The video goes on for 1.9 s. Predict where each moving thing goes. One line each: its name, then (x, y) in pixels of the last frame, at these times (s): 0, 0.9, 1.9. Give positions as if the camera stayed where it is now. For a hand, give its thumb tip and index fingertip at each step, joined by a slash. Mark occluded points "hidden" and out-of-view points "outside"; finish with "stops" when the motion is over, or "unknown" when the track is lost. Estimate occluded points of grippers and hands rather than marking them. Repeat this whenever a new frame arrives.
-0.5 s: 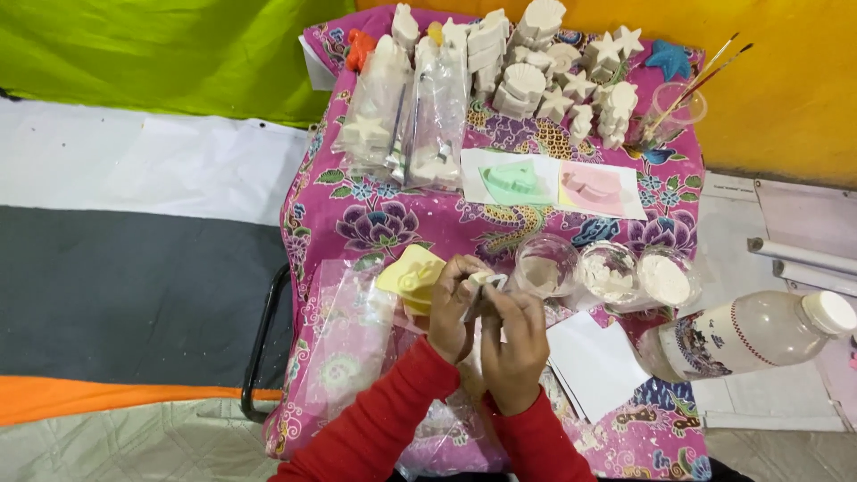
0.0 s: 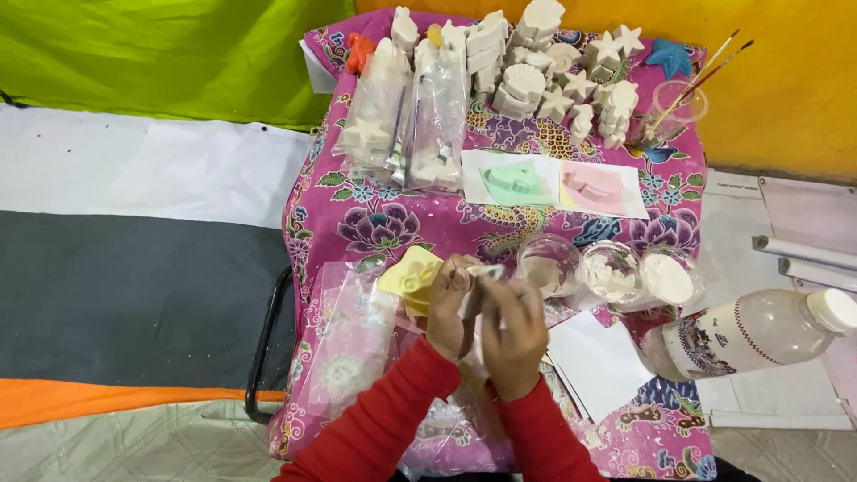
small white plaster figure: (473, 288) (484, 302) (470, 285)
small gray sandpaper piece: (490, 277) (504, 298) (487, 272)
left hand: (467, 263)/(472, 275) (498, 328)/(483, 298) (465, 252)/(473, 264)
right hand: (490, 289)/(482, 277) (513, 307)/(504, 287) (491, 296)/(491, 278)

